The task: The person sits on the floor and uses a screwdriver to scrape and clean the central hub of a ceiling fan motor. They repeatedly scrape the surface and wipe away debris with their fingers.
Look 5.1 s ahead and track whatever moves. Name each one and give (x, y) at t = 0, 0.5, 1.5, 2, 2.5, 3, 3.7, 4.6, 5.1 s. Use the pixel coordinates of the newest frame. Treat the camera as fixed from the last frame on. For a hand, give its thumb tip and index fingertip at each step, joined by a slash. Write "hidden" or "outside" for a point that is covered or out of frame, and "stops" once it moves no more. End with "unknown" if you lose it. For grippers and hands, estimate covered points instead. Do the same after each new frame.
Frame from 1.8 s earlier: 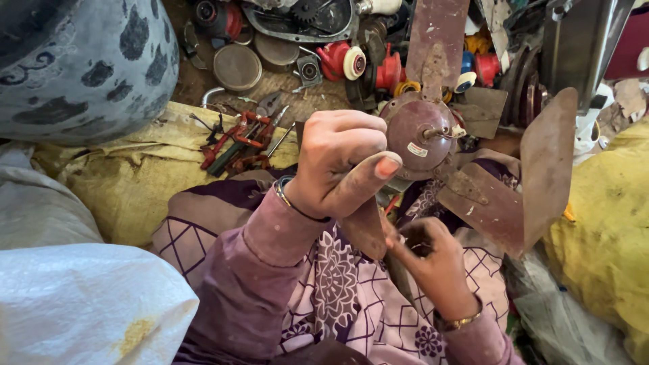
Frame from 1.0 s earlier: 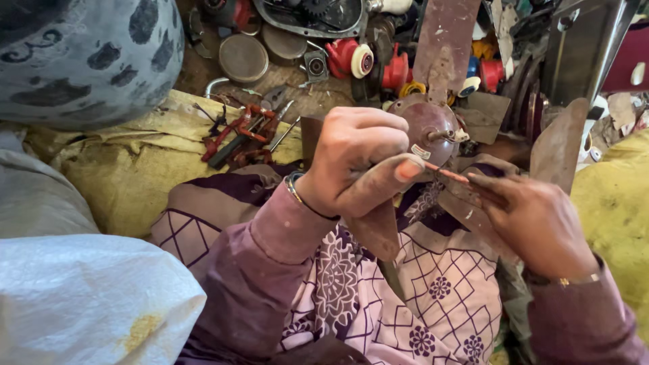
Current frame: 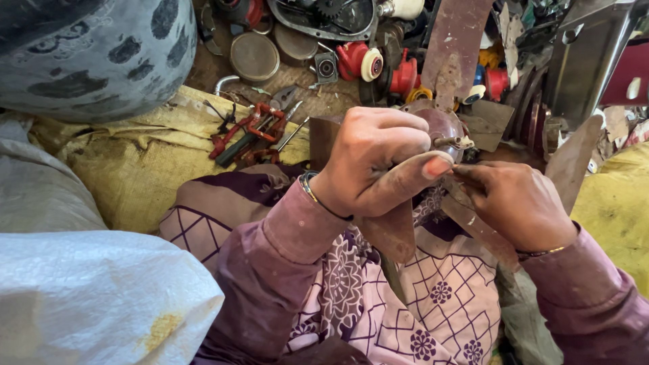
red screwdriver: (453, 173) (457, 175) hidden hidden hidden hidden hidden (465, 200) (467, 199)
left hand: (447, 164)/(402, 171) (449, 163)/(401, 170) (435, 160)/(403, 173) (434, 158)/(396, 172) (445, 162)/(415, 169) (446, 161)/(431, 170) (439, 166)/(376, 162) (456, 167)/(403, 166) (459, 165)/(401, 165)
right hand: (469, 190)/(456, 171) (464, 190)/(459, 172) (446, 166)/(452, 172) (439, 151)/(437, 152) (451, 164)/(455, 173) (444, 163)/(449, 160) (465, 157)/(467, 162) (484, 217)/(485, 206) (486, 214)/(487, 204)

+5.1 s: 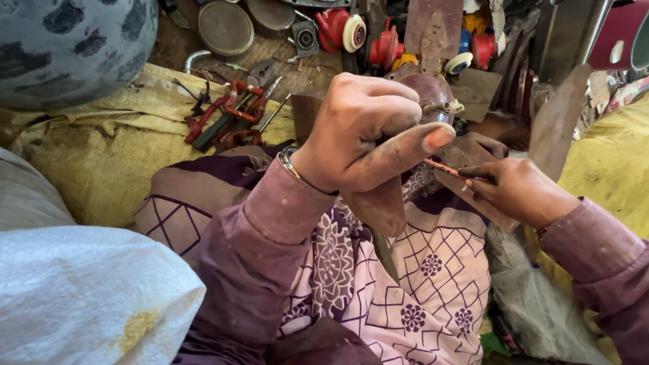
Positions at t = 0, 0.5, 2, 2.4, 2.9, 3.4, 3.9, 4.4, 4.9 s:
maroon ceiling fan with bent blades: (426, 101) (435, 104) (429, 101) (444, 108) (455, 108) stops
red screwdriver: (453, 172) (449, 162) (462, 159) (470, 163) (464, 161) (468, 163) (467, 163) (468, 168) (471, 172)
left hand: (445, 136)/(385, 139) (449, 146)/(399, 148) (452, 169)/(387, 150) (452, 169)/(397, 152) (450, 164)/(387, 151) (452, 169)/(393, 154) (448, 163)/(385, 158) (460, 169)/(401, 156) (455, 166)/(399, 155)
right hand: (472, 187)/(473, 176) (457, 174)/(454, 166) (457, 168)/(461, 157) (463, 170)/(463, 143) (471, 185)/(464, 166) (469, 180)/(468, 144) (481, 173)/(490, 151) (480, 176)/(478, 162) (475, 194)/(469, 172)

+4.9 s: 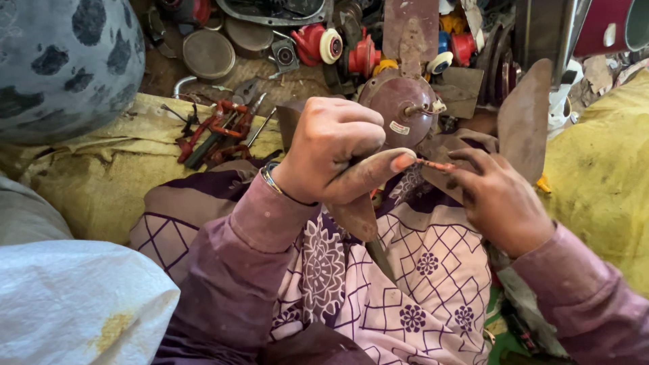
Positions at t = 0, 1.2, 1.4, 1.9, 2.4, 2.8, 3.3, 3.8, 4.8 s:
maroon ceiling fan with bent blades: (401, 109) (381, 81) (393, 83) (418, 89) (421, 89) (420, 89) (416, 91) (418, 95) (411, 94)
red screwdriver: (446, 167) (395, 252) stops
left hand: (406, 163)/(360, 158) (402, 163)/(359, 148) (402, 164)/(362, 149) (400, 169)/(364, 154) (405, 166)/(368, 152) (406, 162)/(367, 151) (409, 163)/(374, 150) (409, 162)/(370, 151) (405, 149)/(361, 146)
right hand: (457, 188)/(449, 168) (410, 151)/(418, 144) (399, 172)/(406, 155) (391, 189)/(400, 156) (393, 191)/(395, 173) (393, 208)/(397, 202) (380, 197)/(383, 191) (412, 188)/(408, 188) (400, 175)/(383, 164)

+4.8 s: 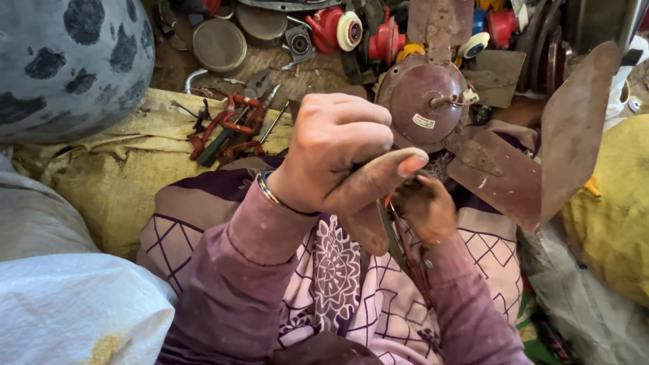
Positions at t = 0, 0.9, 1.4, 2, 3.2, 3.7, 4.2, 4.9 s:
maroon ceiling fan with bent blades: (426, 102) (410, 98) (410, 94) (411, 99) (406, 93) (497, 100) stops
small dark scrap piece: hidden hidden hidden hidden hidden hidden (514, 218) (623, 222)
left hand: (417, 166)/(369, 159) (410, 165)/(369, 152) (414, 168)/(370, 151) (420, 167)/(378, 154) (421, 168)/(383, 151) (410, 172)/(371, 160) (360, 150)/(330, 143) (378, 154)/(353, 147)
right hand: (422, 176)/(404, 162) (358, 182)/(363, 170) (358, 185)/(363, 175) (355, 187)/(361, 176) (358, 186)/(365, 177) (331, 165)/(337, 158) (540, 218)/(525, 205) (617, 230)/(627, 216)

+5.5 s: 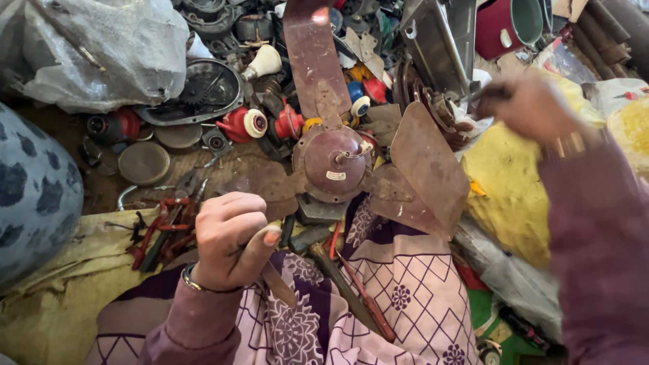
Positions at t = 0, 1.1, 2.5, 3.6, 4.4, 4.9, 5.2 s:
maroon ceiling fan with bent blades: (334, 162) (317, 168) (286, 199) (288, 190) (289, 191) (304, 188) (314, 183)
hammer with wooden handle: (338, 281) (345, 280) (343, 274) (376, 205) (409, 196) (325, 227) (401, 182)
left hand: (280, 231)/(260, 232) (276, 209)/(251, 222) (263, 217)/(246, 237) (222, 243)/(237, 231) (206, 251)/(233, 234) (197, 240)/(234, 229) (218, 248)/(248, 226)
right hand: (484, 109)/(477, 101) (369, 295)/(367, 287) (357, 294)/(362, 279) (395, 230)/(373, 232) (430, 234)/(418, 232) (332, 218)/(336, 245) (403, 207)/(400, 212)

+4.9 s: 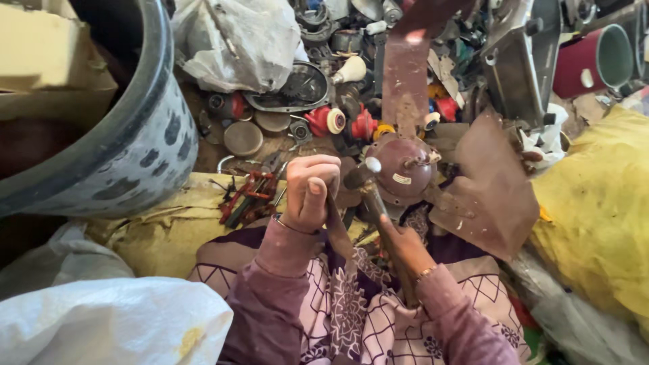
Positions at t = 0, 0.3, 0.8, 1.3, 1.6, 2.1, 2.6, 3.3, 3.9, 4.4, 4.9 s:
maroon ceiling fan with bent blades: (403, 166) (411, 165) (413, 166) (425, 158) (428, 156) (400, 157) (382, 159) (373, 159) (363, 156) stops
red screwdriver: (399, 274) (399, 274) (399, 274) (399, 274) (399, 274) (399, 274) (414, 267) (407, 197) (388, 186) (386, 187) (385, 191)
hammer with wooden handle: (383, 221) (478, 185) (394, 242) (378, 301) stops
left hand: (322, 182)/(328, 192) (337, 191)/(339, 192) (339, 193)/(337, 198) (348, 192)/(332, 199) (356, 189)/(337, 197) (359, 192)/(347, 191) (361, 188)/(349, 192) (362, 188)/(349, 189) (360, 186)/(342, 196) (368, 191)/(354, 191) (365, 190)/(358, 186)
right hand: (386, 219)/(383, 246) (466, 214)/(459, 222) (401, 266)/(408, 267) (408, 309)/(402, 296) (402, 306)/(403, 299) (424, 281)/(429, 274) (423, 287)/(434, 277) (432, 212)/(437, 199) (419, 201)/(419, 192) (416, 200)/(417, 192) (409, 206)/(412, 196)

